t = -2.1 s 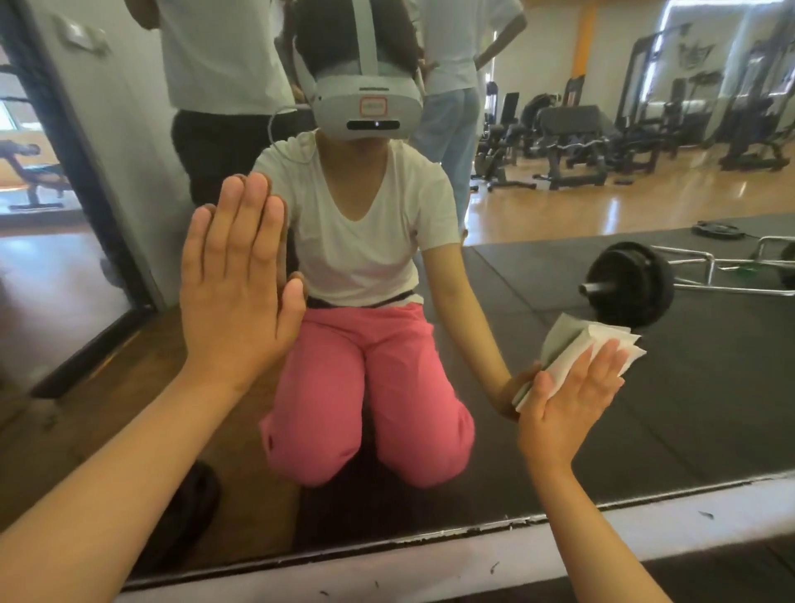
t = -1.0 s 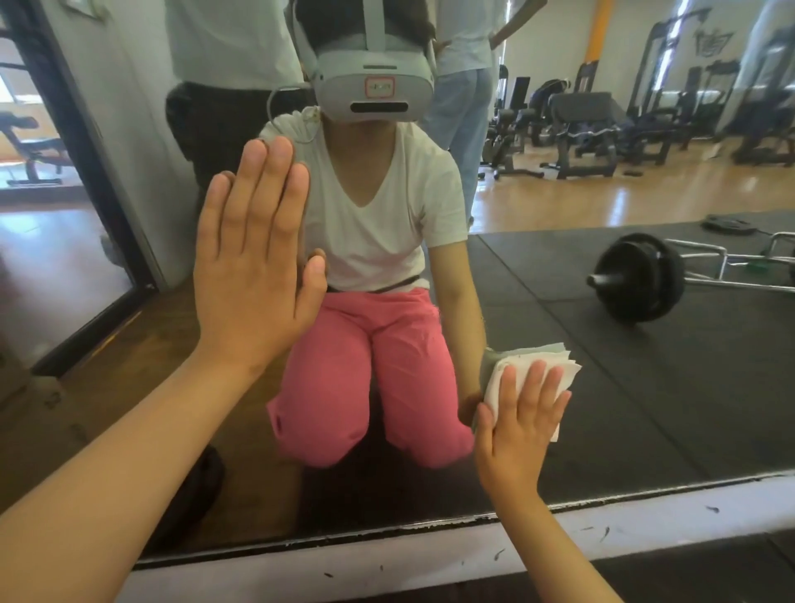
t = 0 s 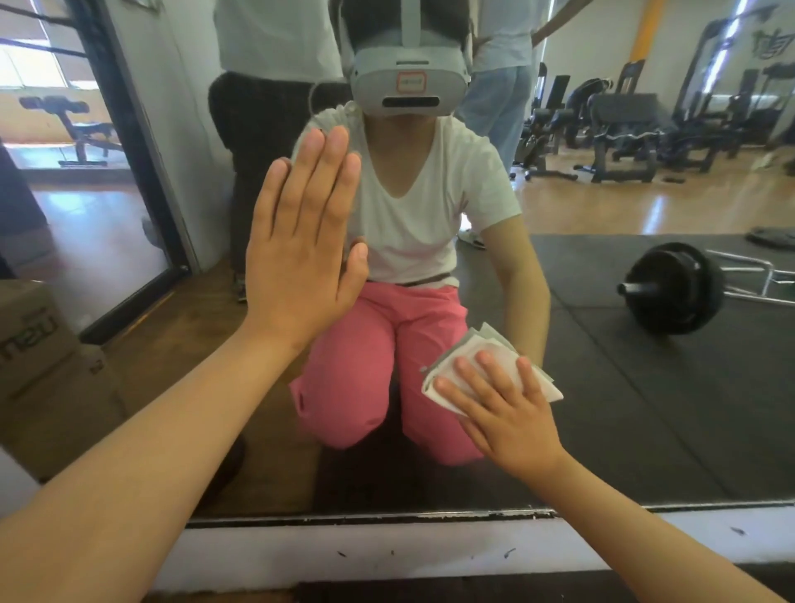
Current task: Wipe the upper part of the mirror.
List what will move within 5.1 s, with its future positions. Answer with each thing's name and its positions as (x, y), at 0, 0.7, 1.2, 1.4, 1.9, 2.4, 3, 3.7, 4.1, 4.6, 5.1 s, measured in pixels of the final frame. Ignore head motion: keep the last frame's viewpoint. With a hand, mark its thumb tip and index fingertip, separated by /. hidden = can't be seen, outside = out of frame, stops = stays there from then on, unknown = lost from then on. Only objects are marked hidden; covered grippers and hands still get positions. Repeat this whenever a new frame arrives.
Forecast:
folded white paper towel: (487, 377) (472, 223) (424, 402) (425, 402) (352, 216) (337, 419) (283, 300) (223, 359) (236, 434) (264, 332) (267, 369)
left hand: (356, 223)/(338, 142) (358, 227)/(339, 142) (295, 301)/(274, 238) (293, 301)/(272, 239) (233, 294)/(193, 223) (214, 290)/(169, 227) (218, 290)/(172, 224) (154, 299)/(79, 240) (146, 294)/(87, 241) (153, 351)/(90, 297) (209, 409)/(161, 368)
right hand: (460, 404)/(436, 372) (424, 264)/(411, 202) (413, 420)/(374, 401) (424, 417)/(377, 403) (325, 267)/(293, 197) (336, 442)/(286, 424) (290, 316)/(243, 288) (232, 392)/(177, 354) (259, 453)/(202, 434) (260, 359)/(226, 321) (259, 409)/(206, 375)

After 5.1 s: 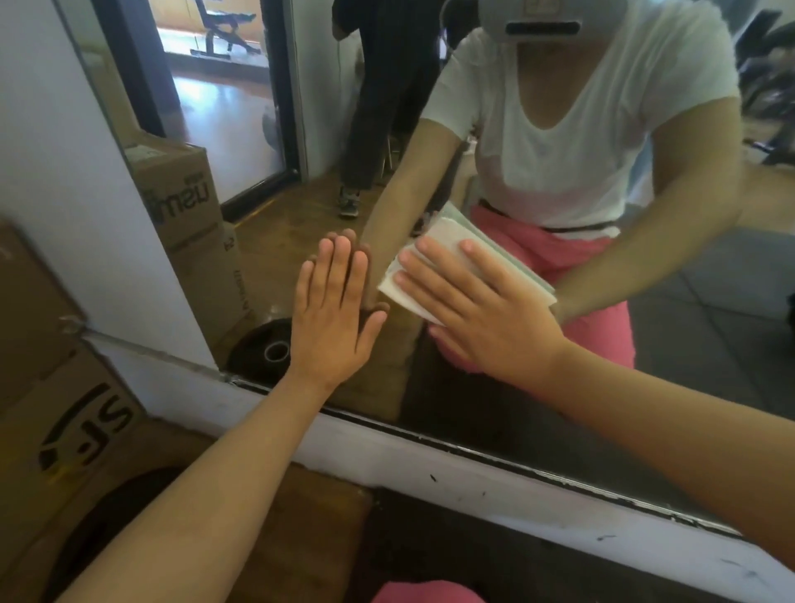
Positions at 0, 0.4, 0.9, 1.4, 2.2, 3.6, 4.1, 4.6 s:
folded white paper towel: (460, 275) (427, 393) (443, 420) (567, 332) (546, 466) (622, 480) (782, 407) (739, 417)
left hand: (383, 302)/(355, 244) (383, 304)/(353, 249) (385, 300)/(351, 243) (445, 373)/(458, 317) (441, 442)/(474, 398) (637, 345)/(711, 300) stops
right hand: (434, 316)/(401, 263) (429, 416)/(387, 388) (453, 439)/(403, 421) (537, 357)/(516, 314) (552, 476)/(514, 455) (630, 491)/(593, 464) (767, 428)/(787, 382) (695, 404)/(779, 391)

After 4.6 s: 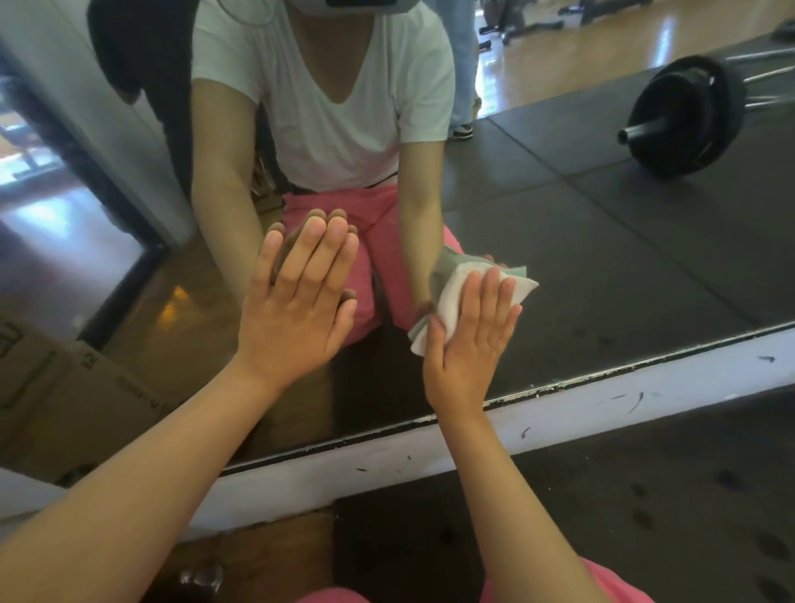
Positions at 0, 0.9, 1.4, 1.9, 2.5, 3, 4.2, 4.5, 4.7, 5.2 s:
folded white paper towel: (472, 302) (544, 241) (566, 297) (594, 348) (634, 216) (633, 346) outside outside outside (692, 327)
left hand: (351, 288)/(346, 227) (349, 285)/(343, 220) (466, 237)/(507, 181) (468, 237)/(507, 183) (464, 236)/(500, 180) (465, 238)/(502, 182) outside outside outside outside
right hand: (443, 309)/(484, 265) (528, 235)/(593, 222) (558, 300)/(611, 293) (602, 343)/(631, 355) (618, 217)/(689, 184) (644, 346)/(668, 355) outside outside outside (705, 321)/(736, 330)

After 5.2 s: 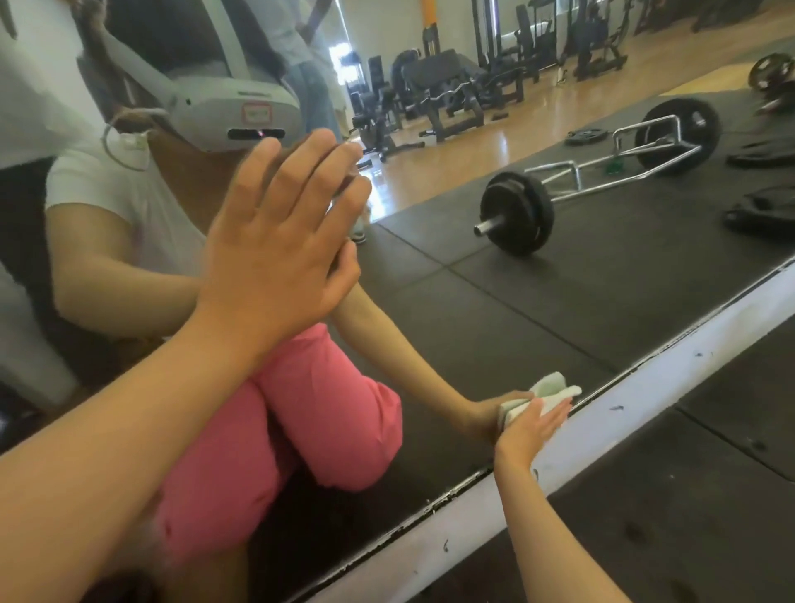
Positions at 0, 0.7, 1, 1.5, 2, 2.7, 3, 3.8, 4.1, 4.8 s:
folded white paper towel: (540, 405) (548, 218) (516, 78) outside outside hidden hidden hidden hidden hidden
left hand: (339, 226)/(351, 167) (337, 238)/(349, 168) (341, 252)/(357, 162) outside outside unknown
right hand: (546, 401)/(572, 400) (547, 206)/(595, 203) (505, 47)/(577, 45) outside outside unknown

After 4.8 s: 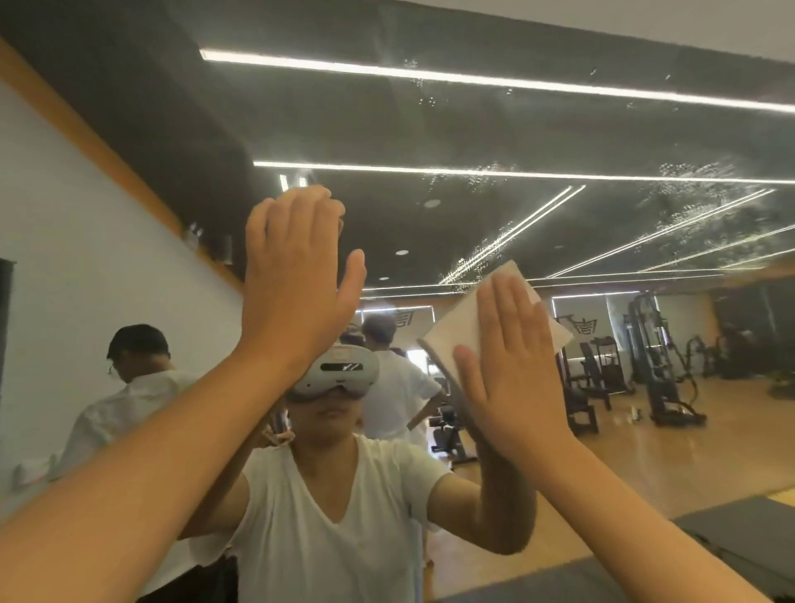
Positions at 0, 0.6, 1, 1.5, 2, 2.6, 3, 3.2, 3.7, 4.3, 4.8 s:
folded white paper towel: (497, 329) (448, 154) (443, 97) (435, 49) (437, 34) (556, 52) (631, 66) (634, 68) (630, 71) (651, 70) (680, 113)
left hand: (351, 248)/(333, 223) (339, 202)/(326, 179) (319, 125)/(303, 111) (320, 127)/(306, 114) (320, 129)/(304, 115) (469, 123)/(453, 97) (492, 129)/(473, 122) (496, 131)/(474, 127) (495, 136)/(473, 129) (494, 139)/(473, 132) (500, 135)/(471, 125)
right hand: (459, 337)/(486, 281) (416, 144)/(456, 105) (411, 75)/(453, 45) (396, 19)/(450, 3) (398, 6)/outside (532, 27)/(567, 4) (611, 43)/(639, 22) (615, 48)/(644, 24) (604, 53)/(631, 29) (621, 55)/(647, 27) (647, 102)/(667, 84)

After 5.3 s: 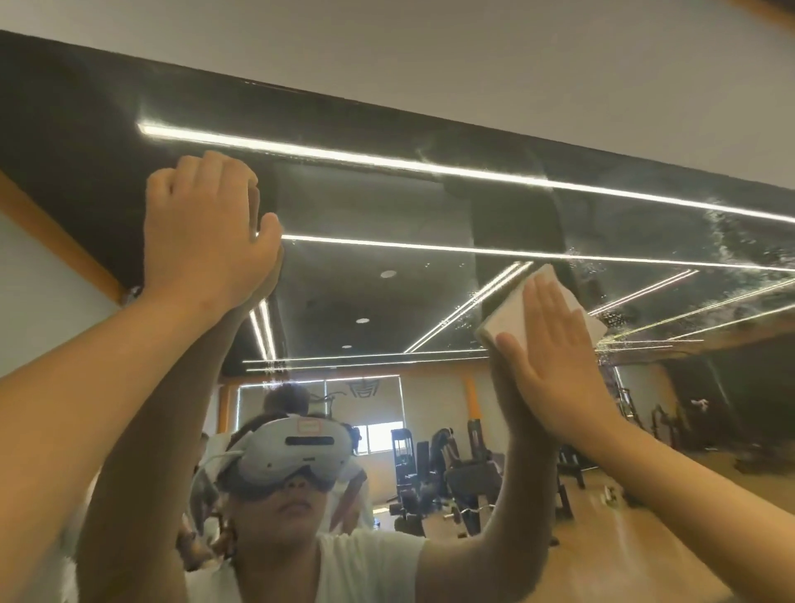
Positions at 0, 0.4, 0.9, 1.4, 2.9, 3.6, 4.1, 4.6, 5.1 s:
folded white paper towel: (544, 318) (496, 219) (331, 150) (320, 182) (278, 258) (518, 305) (311, 335) (261, 367) (376, 369)
left hand: (269, 208)/(242, 189) (268, 206)/(246, 189) (249, 200)/(241, 184) (236, 184)/(235, 155) (180, 289)/(181, 240) (178, 296)/(180, 239) (185, 296)/(180, 241) (171, 288)/(178, 238) (174, 295)/(180, 245)
right hand: (503, 335)/(529, 278) (454, 210)/(485, 181) (288, 157)/(310, 109) (280, 196)/(291, 141) (227, 290)/(240, 214) (482, 319)/(497, 268) (241, 383)/(269, 297) (187, 359)/(254, 295) (328, 371)/(364, 301)

